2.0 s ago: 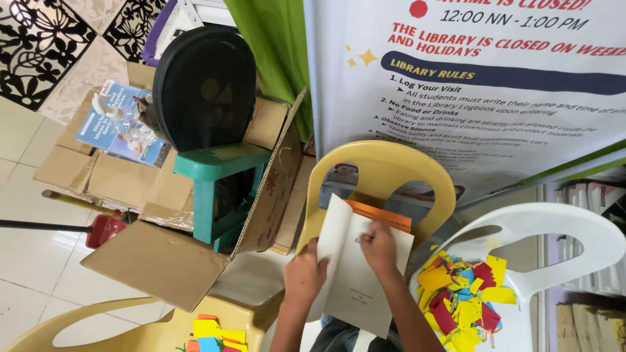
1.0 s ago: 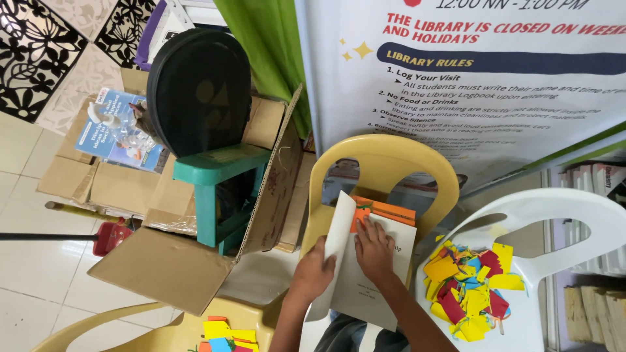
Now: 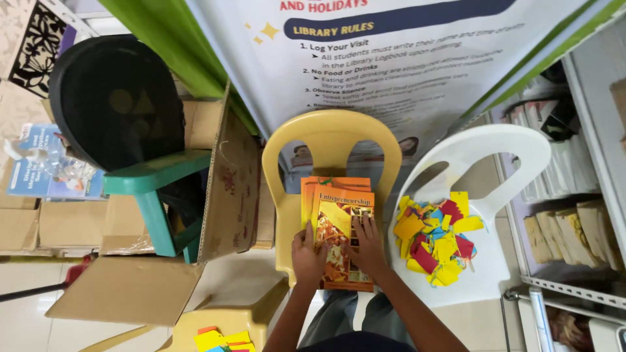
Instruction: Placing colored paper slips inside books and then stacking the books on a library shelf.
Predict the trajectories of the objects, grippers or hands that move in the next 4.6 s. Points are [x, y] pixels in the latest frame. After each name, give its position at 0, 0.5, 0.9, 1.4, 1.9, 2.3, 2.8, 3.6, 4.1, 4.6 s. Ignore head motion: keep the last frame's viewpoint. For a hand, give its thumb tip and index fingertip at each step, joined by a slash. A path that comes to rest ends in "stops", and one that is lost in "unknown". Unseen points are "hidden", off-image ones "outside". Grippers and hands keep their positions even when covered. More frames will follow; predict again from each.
orange Entrepreneurship book: [345, 241] [366, 245] [504, 297] outside outside outside [600, 216] [605, 197] [592, 200] outside
left hand: [327, 244]/[308, 221] [346, 262]/[328, 225] [473, 303]/[462, 257] outside/[561, 320] [563, 306]/[553, 281] [566, 248]/[564, 231] [574, 195]/[573, 194] [579, 183]/[574, 181] [568, 184]/[564, 181] [601, 188]/[604, 186]
right hand: [344, 242]/[357, 216] [372, 258]/[384, 231] [521, 333]/[511, 311] outside outside [624, 306]/[625, 295] [605, 252]/[604, 251] [606, 218]/[620, 215] [604, 221]/[604, 227] [605, 229]/outside

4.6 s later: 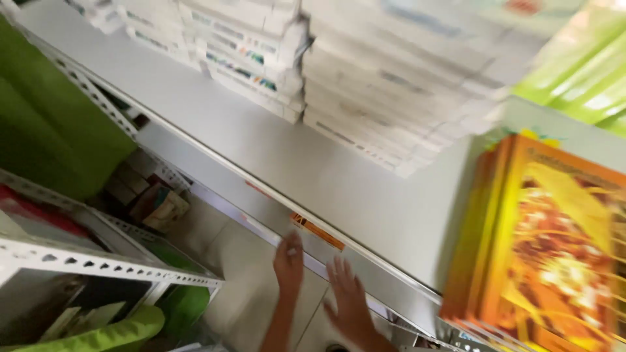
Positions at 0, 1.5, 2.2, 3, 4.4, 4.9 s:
orange Entrepreneurship book: [565, 249] [449, 304] [312, 295] [314, 238] [335, 233] [335, 233]
orange Entrepreneurship book: hidden [534, 242] [534, 242] [534, 242] [534, 242] [517, 229]
left hand: [295, 245]/[295, 237] outside/[355, 335] [275, 345]/[274, 328] [284, 222]/[282, 216] [376, 288]/[357, 251] [485, 288]/[451, 245]
right hand: [326, 304]/[331, 265] outside [353, 329]/[354, 305] [319, 251]/[329, 239] [388, 341]/[394, 315] outside/[572, 317]

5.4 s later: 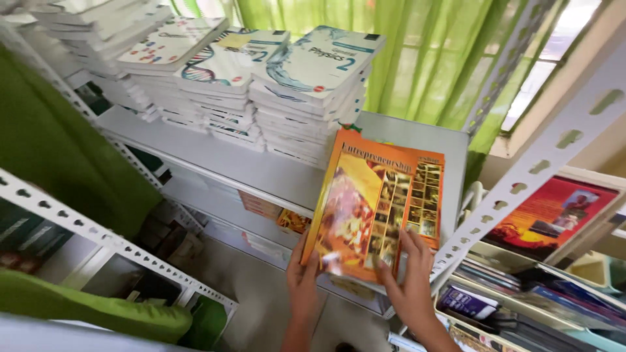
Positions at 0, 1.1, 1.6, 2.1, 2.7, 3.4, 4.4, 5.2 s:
orange Entrepreneurship book: [361, 208] [288, 242] [271, 239] [281, 237] [282, 222] [282, 222] [282, 222] hidden
orange Entrepreneurship book: [421, 196] [421, 196] [421, 196] [421, 196] [421, 196] [395, 197] [292, 290] [279, 242]
left hand: [313, 254]/[307, 235] [265, 247]/[261, 244] [264, 235]/[264, 233] [270, 232]/[265, 229] [276, 263]/[254, 247] [354, 225]/[343, 212] [267, 333]/[271, 303] [263, 232]/[261, 227]
right hand: [383, 261]/[404, 230] [310, 248]/[311, 244] [295, 249]/[298, 244] [295, 252]/[297, 243] [287, 282]/[278, 262] [368, 252]/[371, 223] [322, 300]/[321, 284] [317, 247]/[319, 236]

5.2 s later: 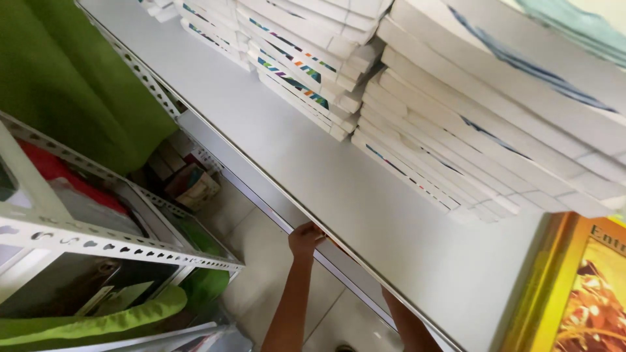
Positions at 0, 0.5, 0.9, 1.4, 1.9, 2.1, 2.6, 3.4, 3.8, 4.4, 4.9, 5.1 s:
orange Entrepreneurship book: [333, 242] [342, 247] [352, 254] [371, 267] [371, 267] [371, 267] [371, 267] hidden hidden hidden hidden hidden
orange Entrepreneurship book: [597, 298] [597, 298] [597, 298] [597, 298] [566, 279] [558, 281] [446, 333] [356, 279] hidden hidden hidden [325, 245]
left hand: [319, 231]/[317, 222] [316, 224]/[314, 221] [328, 235]/[316, 226] [377, 341]/[353, 310] outside/[523, 336] outside/[505, 330] outside [320, 306]/[317, 286] [314, 229]/[316, 223] [314, 227]/[312, 222] [319, 231]/[312, 227] [323, 248]/[310, 237]
right hand: [388, 276]/[393, 260] [379, 257]/[383, 245] [354, 279]/[371, 261] outside outside outside outside [385, 306]/[387, 288] [381, 288]/[384, 276] [362, 267]/[363, 257] [349, 262]/[351, 256] [337, 292]/[346, 261]

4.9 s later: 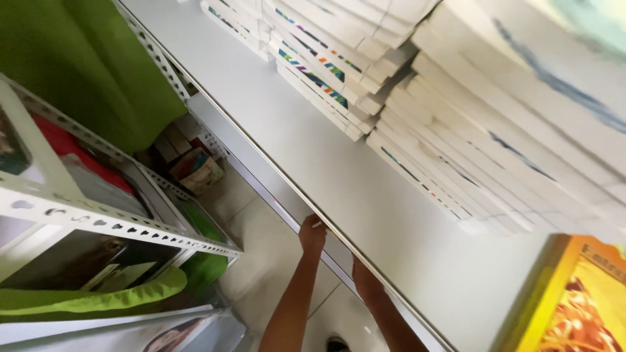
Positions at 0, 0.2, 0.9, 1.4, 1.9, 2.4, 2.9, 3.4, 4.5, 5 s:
orange Entrepreneurship book: hidden [331, 234] [370, 233] [370, 233] [370, 233] [370, 233] [370, 233] hidden hidden hidden
orange Entrepreneurship book: [587, 308] [587, 308] [587, 308] [581, 309] [563, 341] [388, 319] [322, 300] [343, 241] [351, 225] [351, 225]
left hand: [325, 221]/[319, 216] [329, 237]/[316, 226] outside/[480, 324] outside/[491, 332] outside outside [293, 350]/[287, 325] [318, 234]/[314, 226] [319, 241]/[311, 232] [385, 330]/[381, 290]
right hand: [354, 252]/[356, 246] [342, 280]/[352, 251] outside outside outside outside [362, 330]/[364, 306] [378, 298]/[383, 281] [343, 274]/[367, 252] outside

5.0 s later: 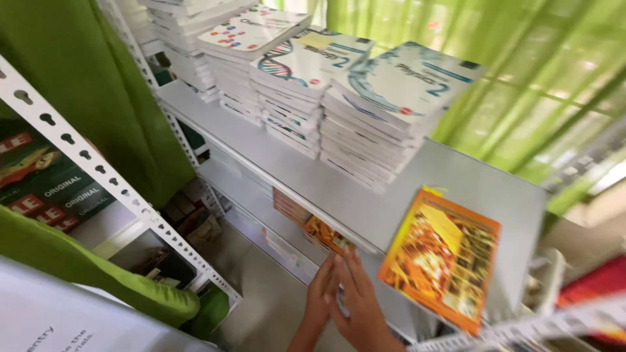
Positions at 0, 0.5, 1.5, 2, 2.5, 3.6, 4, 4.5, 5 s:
orange Entrepreneurship book: [442, 259] [441, 252] [310, 303] [320, 256] hidden [308, 230] stops
left hand: [338, 272]/[336, 255] [393, 271]/[395, 268] [288, 346]/[287, 329] [308, 256]/[305, 254] [301, 244]/[297, 246] outside outside outside outside
right hand: [330, 297]/[340, 260] [438, 331]/[459, 302] [343, 315]/[346, 301] unknown

